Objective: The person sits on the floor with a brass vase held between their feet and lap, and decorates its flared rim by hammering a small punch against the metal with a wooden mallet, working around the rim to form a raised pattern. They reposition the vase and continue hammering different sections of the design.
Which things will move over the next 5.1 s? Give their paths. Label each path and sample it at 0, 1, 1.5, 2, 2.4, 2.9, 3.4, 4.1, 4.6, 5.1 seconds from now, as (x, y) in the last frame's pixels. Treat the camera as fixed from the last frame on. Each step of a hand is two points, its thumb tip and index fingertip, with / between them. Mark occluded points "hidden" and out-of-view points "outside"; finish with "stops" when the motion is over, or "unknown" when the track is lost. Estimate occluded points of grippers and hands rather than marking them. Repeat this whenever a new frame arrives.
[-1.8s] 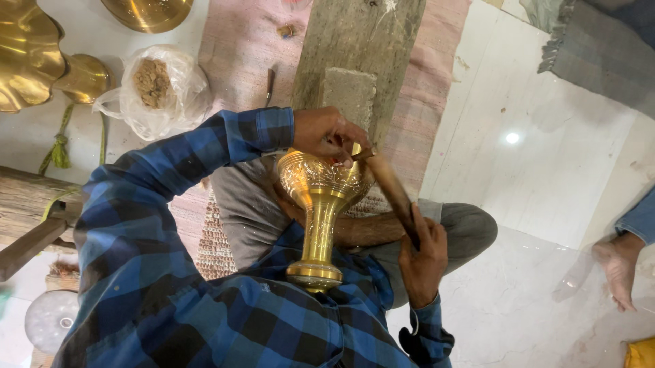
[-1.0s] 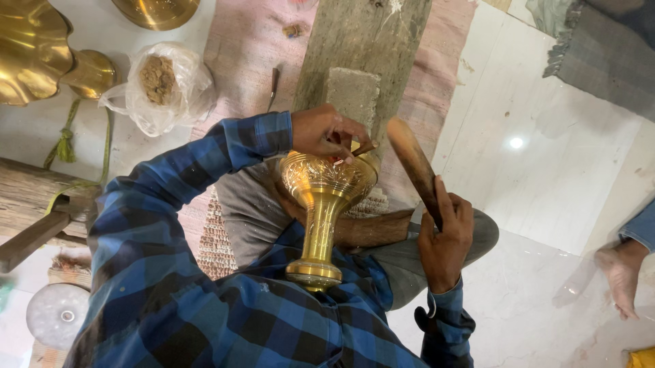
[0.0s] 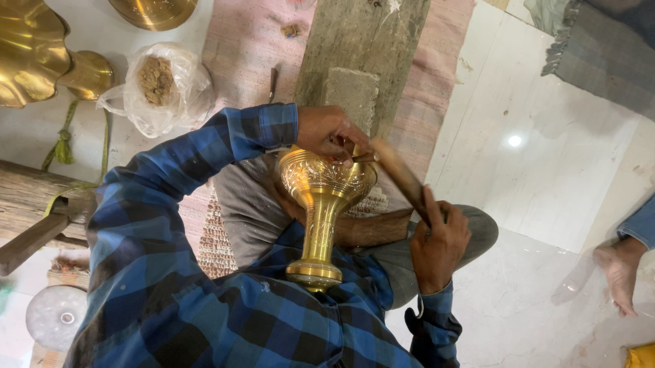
wooden mallet stick: (403, 181) (403, 175) (399, 177) (398, 190) (398, 184) (397, 180) (439, 176) (461, 166) (446, 166) (449, 160)
small metal punch: (363, 158) (358, 156) (355, 157) (350, 135) (355, 143) (368, 152) (370, 151) stops
left hand: (350, 164)/(372, 157) (348, 166)/(365, 153) (344, 162)/(362, 156) (346, 147)/(354, 139) (351, 153)/(366, 135) (357, 163)/(380, 141) stops
right hand: (422, 221)/(431, 187) (425, 215)/(442, 188) (422, 221)/(436, 195) (400, 228)/(414, 196) (402, 222)/(415, 191) (407, 212)/(415, 178) (426, 207)/(443, 175) (427, 201)/(457, 172) (429, 196)/(453, 168) (433, 195)/(459, 164)

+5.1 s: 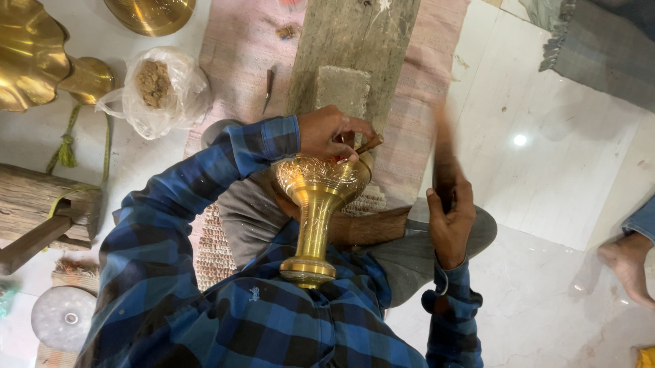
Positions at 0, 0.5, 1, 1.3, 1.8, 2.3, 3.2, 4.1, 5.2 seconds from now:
wooden mallet stick: (445, 157) (433, 151) (419, 147) (442, 141) (401, 157) (429, 105) (416, 105) (400, 112) (388, 91)
small metal punch: (368, 145) (368, 141) (366, 139) (364, 138) (354, 133) (356, 132) (353, 128) (348, 129) (342, 129)
left hand: (355, 161)/(377, 139) (357, 159)/(376, 136) (360, 158)/(378, 128) (356, 157)/(369, 131) (351, 152)/(361, 122) (354, 151)/(365, 119) (353, 147)/(357, 115) (349, 145)/(348, 119) (347, 146)/(338, 121)
right hand: (430, 193)/(455, 161) (431, 185)/(451, 155) (436, 182)/(447, 147) (438, 177)/(459, 144) (426, 187)/(422, 151) (441, 154)/(438, 111) (449, 141)/(444, 101) (452, 134)/(434, 99) (438, 126)/(421, 78)

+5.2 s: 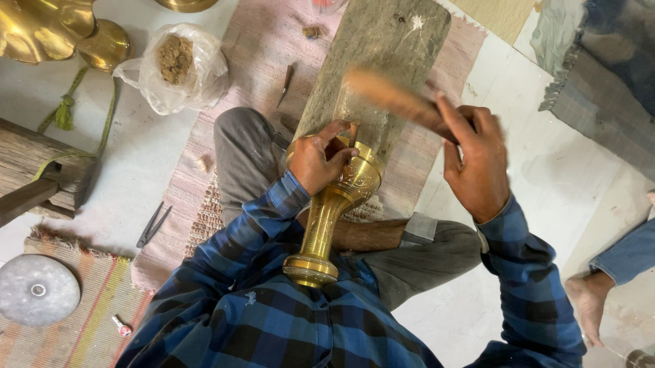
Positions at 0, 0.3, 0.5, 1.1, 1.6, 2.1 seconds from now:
wooden mallet stick: (407, 105) (429, 85) (405, 107) (402, 122) stops

